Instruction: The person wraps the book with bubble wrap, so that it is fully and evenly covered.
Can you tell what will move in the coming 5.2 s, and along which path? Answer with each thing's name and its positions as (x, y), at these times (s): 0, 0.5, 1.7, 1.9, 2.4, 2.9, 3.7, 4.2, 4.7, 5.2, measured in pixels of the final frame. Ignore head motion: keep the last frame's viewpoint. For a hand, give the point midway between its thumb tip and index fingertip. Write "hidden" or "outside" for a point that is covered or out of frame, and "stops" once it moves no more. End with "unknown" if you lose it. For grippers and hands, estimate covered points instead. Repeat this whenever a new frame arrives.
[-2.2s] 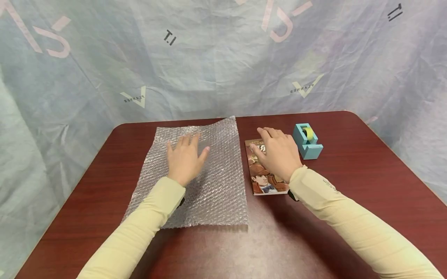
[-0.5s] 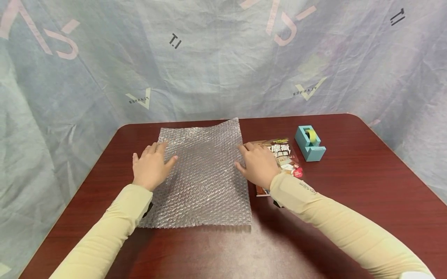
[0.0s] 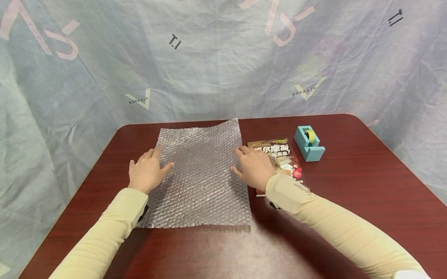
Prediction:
left hand: (166, 156) (170, 168) (170, 176) stops
right hand: (232, 159) (229, 165) (231, 174) (232, 175) (232, 175) (233, 176) (233, 180) (232, 183) (230, 183) (228, 183)

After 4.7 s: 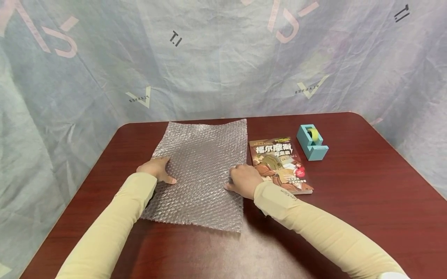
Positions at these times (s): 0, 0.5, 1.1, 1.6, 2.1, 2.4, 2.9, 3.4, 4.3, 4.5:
left hand: (171, 170) (173, 172) (173, 171) (172, 171) (170, 171) (171, 170) (173, 164) (178, 154) (201, 144) (205, 142)
right hand: (231, 184) (229, 184) (229, 181) (228, 182) (227, 183) (226, 181) (228, 176) (236, 163) (260, 149) (265, 147)

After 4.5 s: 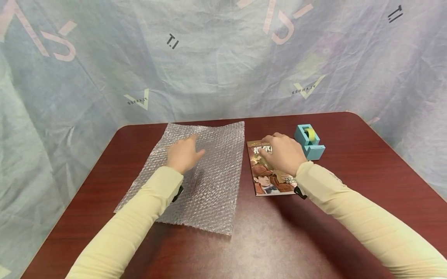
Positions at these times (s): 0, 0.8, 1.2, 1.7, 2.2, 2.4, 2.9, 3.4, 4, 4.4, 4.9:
left hand: (202, 143) (223, 141) (235, 145) (248, 153) (252, 164) (254, 165) (256, 166) (259, 169) (262, 164) stops
right hand: (262, 147) (279, 144) (288, 148) (291, 151) (291, 158) (295, 162) (292, 163) (291, 169) stops

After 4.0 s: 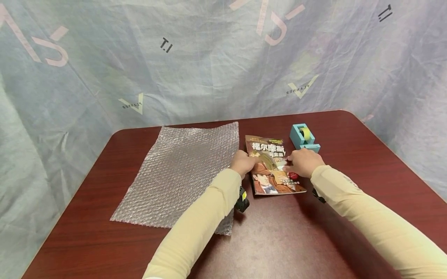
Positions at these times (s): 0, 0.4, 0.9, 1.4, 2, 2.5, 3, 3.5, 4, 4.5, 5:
book with illustrated brown cover: (272, 164) (273, 164) (271, 164) (268, 163) (265, 160) (263, 161) (261, 159) (257, 157) (247, 156) (238, 154) (225, 151)
left hand: (258, 162) (258, 161) (257, 161) (253, 159) (248, 156) (246, 156) (243, 155) (239, 154) (227, 149) (218, 149) (204, 145)
right hand: (287, 167) (287, 166) (285, 165) (286, 160) (283, 158) (281, 156) (279, 155) (274, 154) (266, 151) (256, 148) (245, 143)

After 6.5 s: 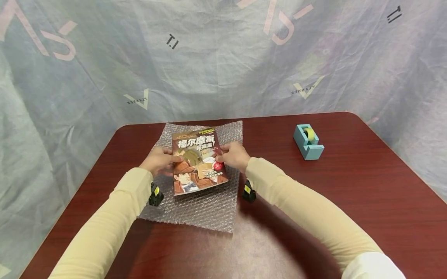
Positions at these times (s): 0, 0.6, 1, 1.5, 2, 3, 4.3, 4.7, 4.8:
clear bubble wrap sheet: (193, 172) (193, 172) (193, 172) (193, 172) (193, 172) (194, 171) (206, 174) (212, 173) (212, 173)
book with illustrated brown cover: (198, 159) (193, 163) (194, 163) (193, 166) (194, 167) (194, 168) (206, 169) (212, 168) (212, 168)
left hand: (181, 157) (177, 164) (177, 166) (173, 167) (172, 170) (176, 173) (186, 172) (192, 173) (192, 173)
right hand: (218, 152) (216, 157) (215, 160) (214, 160) (213, 160) (216, 174) (226, 170) (232, 169) (233, 169)

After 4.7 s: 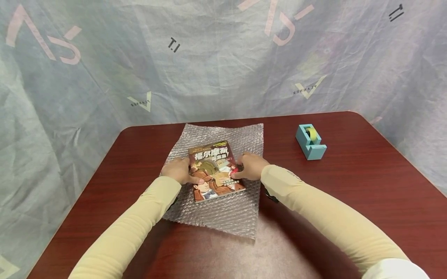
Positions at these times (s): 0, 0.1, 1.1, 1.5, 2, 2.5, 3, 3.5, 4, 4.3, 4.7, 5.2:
clear bubble wrap sheet: (214, 174) (215, 174) (232, 171) stops
book with illustrated brown cover: (214, 169) (214, 169) (231, 166) stops
left hand: (195, 174) (195, 174) (213, 168) (213, 169) (212, 168) (214, 170) (221, 170) (225, 179) (225, 194) (223, 200) (222, 205) (223, 201)
right hand: (235, 170) (235, 170) (253, 169) (253, 169) (253, 168) (252, 167) (251, 158) (253, 174) (259, 187) (263, 191) (266, 195) (263, 196)

